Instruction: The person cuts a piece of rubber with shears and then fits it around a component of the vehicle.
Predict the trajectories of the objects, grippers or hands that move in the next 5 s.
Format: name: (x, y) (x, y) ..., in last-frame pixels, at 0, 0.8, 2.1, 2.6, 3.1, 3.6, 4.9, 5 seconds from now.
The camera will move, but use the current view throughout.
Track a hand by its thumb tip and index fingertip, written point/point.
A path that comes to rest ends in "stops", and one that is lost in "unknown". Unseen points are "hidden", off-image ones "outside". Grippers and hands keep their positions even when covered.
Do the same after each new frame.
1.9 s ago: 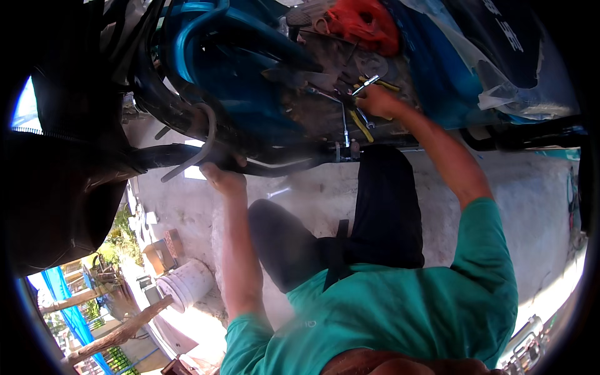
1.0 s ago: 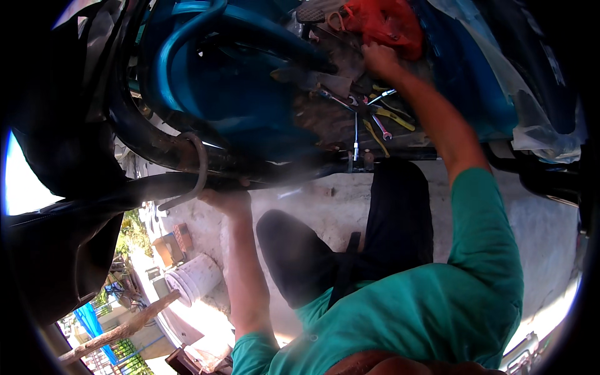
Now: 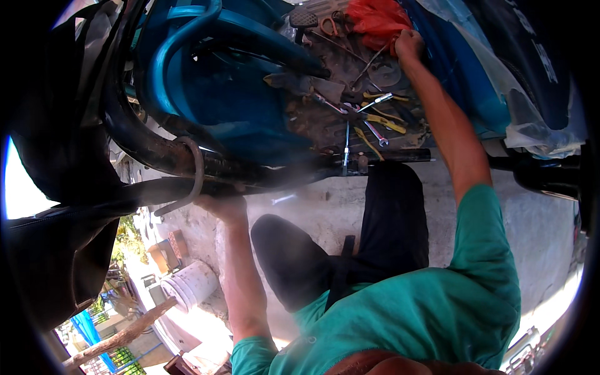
black-handled screwdriver: hidden hidden (273, 146) (268, 163) (260, 160) (259, 151) (254, 147) (255, 148)
rusty metal U-bolt: (198, 178) (198, 178) (198, 178) (198, 178) (198, 178) (198, 178) (189, 163) (190, 166)
left hand: (191, 203)/(210, 164) (192, 202)/(218, 166) (199, 200)/(217, 160) (197, 191)/(212, 150) (198, 184)/(212, 155) (201, 210)/(181, 210) (207, 179)/(196, 173) (208, 182)/(196, 175)
right hand: (405, 30)/(405, 31) (402, 112)/(409, 83) (282, 153)/(282, 166) (271, 178)/(265, 194) (268, 178)/(263, 191) (271, 171)/(262, 184) stops

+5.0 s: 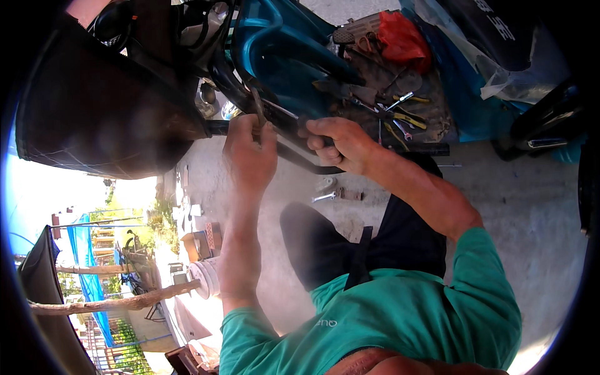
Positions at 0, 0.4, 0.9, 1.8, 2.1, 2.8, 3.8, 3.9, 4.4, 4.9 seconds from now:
black-handled screwdriver: (302, 121) (301, 122) (312, 116) (327, 107) (334, 94) (379, 198) (364, 185) stops
rusty metal U-bolt: (259, 107) (261, 99) (246, 91) (254, 218) (258, 241) hidden (346, 289) stops
left hand: (267, 126)/(259, 120) (276, 113)/(269, 115) (251, 96)/(248, 98) (271, 207)/(270, 203) (261, 239)/(263, 239) (356, 286)/(358, 284) (303, 311)/(304, 314) (299, 312)/(300, 315) (263, 332)/(266, 335) (258, 326)/(257, 327)
right hand: (312, 125)/(306, 135) (311, 124)/(303, 135) (318, 119)/(311, 130) (325, 111)/(319, 124) (323, 99)/(328, 110) (371, 209)/(374, 197) (326, 84)/(328, 69) (329, 83)/(331, 67) (337, 48)/(339, 47) (336, 36)/(336, 42)

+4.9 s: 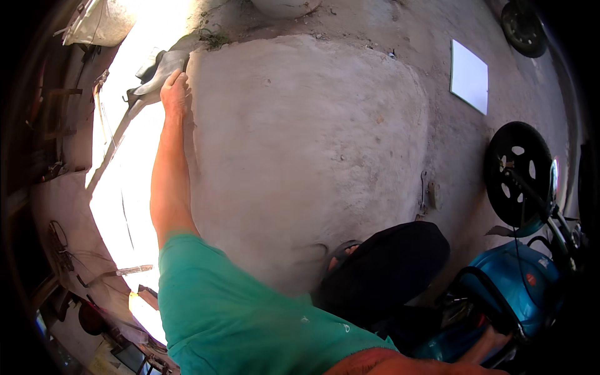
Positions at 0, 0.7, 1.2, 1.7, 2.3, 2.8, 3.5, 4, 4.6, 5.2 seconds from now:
dark grey rubber inner tube piece: (161, 72) (542, 230) outside (476, 372) (464, 373) (460, 369) (471, 363) (462, 367) (442, 370) (442, 372)
left hand: (184, 75)/(181, 71) (552, 199)/(564, 167) unknown
right hand: (512, 327)/(513, 316) (508, 320)/(509, 311) (484, 328)/(495, 326) (446, 349)/(454, 338) (469, 361)/(471, 369) (462, 355)/(479, 362) (462, 356)/(473, 354) (462, 359)/(466, 359) (447, 357)/(452, 350) (455, 363)/(453, 354)

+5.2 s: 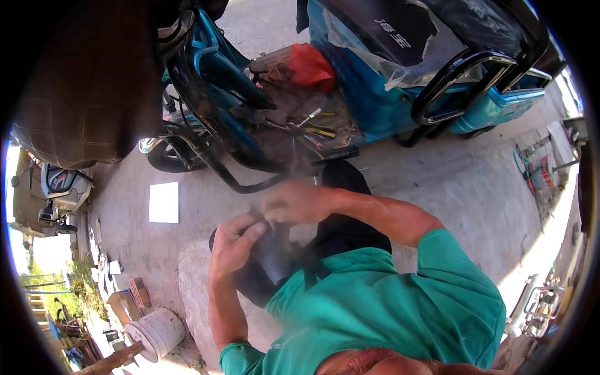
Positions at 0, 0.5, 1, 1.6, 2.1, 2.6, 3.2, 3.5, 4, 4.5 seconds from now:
dark grey rubber inner tube piece: (275, 246) (280, 237) (225, 224) (241, 221) (210, 274) (216, 353) outside (450, 367) outside outside
left hand: (261, 228)/(265, 227) (255, 220)/(268, 213) (214, 232)/(213, 212) (235, 213)/(235, 211) (208, 255)/(211, 247) (223, 370)/(225, 364) outside outside outside outside
right hand: (272, 218)/(273, 217) (253, 210)/(252, 198) (282, 184)/(281, 182) (263, 219)/(258, 213) (225, 249)/(238, 247) (291, 235)/(286, 239) (313, 157)/(308, 158) (228, 247)/(228, 248) (193, 354)/(201, 347) (163, 356)/(167, 355)

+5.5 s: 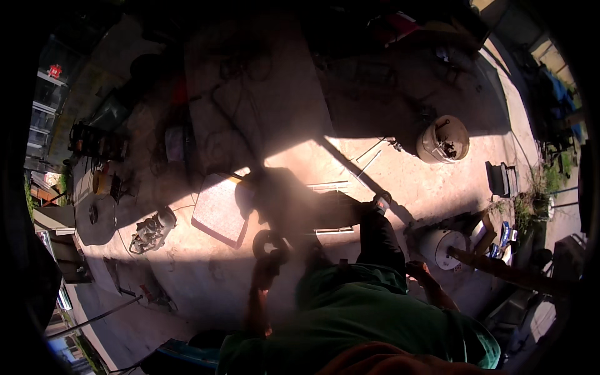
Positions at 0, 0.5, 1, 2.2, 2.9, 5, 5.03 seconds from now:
dark grey rubber inner tube piece: (271, 248) (316, 217) (328, 173) hidden (243, 38) outside outside
left hand: (274, 258)/(280, 255) (307, 223)/(311, 220) (305, 181)/(310, 181) (287, 69)/(289, 72) (242, 40)/(246, 44) outside outside
right hand: (408, 265)/(407, 267) (453, 207)/(451, 204) (436, 191)/(438, 193) (391, 72)/(389, 73) (349, 16)/(352, 19) outside outside

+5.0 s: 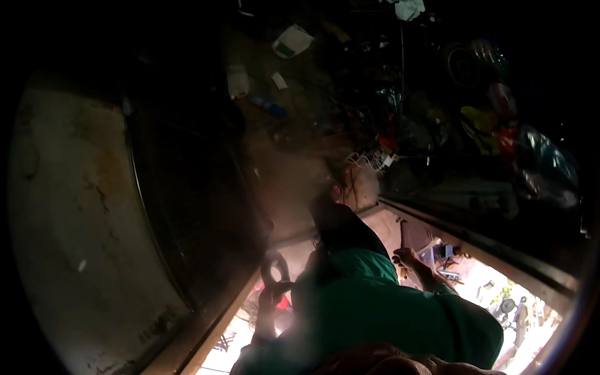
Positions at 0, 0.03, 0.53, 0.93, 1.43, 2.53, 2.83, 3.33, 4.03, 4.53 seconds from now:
dark grey rubber inner tube piece: (276, 272) (274, 269) (266, 193) (255, 146) (260, 124) (257, 141) (242, 130) (223, 113) (219, 142) (217, 111)
left hand: (279, 281)/(279, 284) (276, 279)/(276, 283) (260, 196)/(262, 195) (274, 120)/(276, 121) (238, 133)/(240, 131) (235, 147)/(237, 149) (226, 127)/(229, 129) (208, 120)/(211, 121) (209, 153)/(213, 155) (200, 126)/(204, 129)
right hand: (394, 250)/(393, 254) (392, 247)/(391, 252) (386, 161)/(383, 162) (380, 68)/(380, 63) (410, 100)/(413, 99) (388, 226)/(386, 229) (362, 231)/(358, 231) (339, 206)/(337, 208) (362, 177)/(361, 182) (322, 137)/(321, 142)

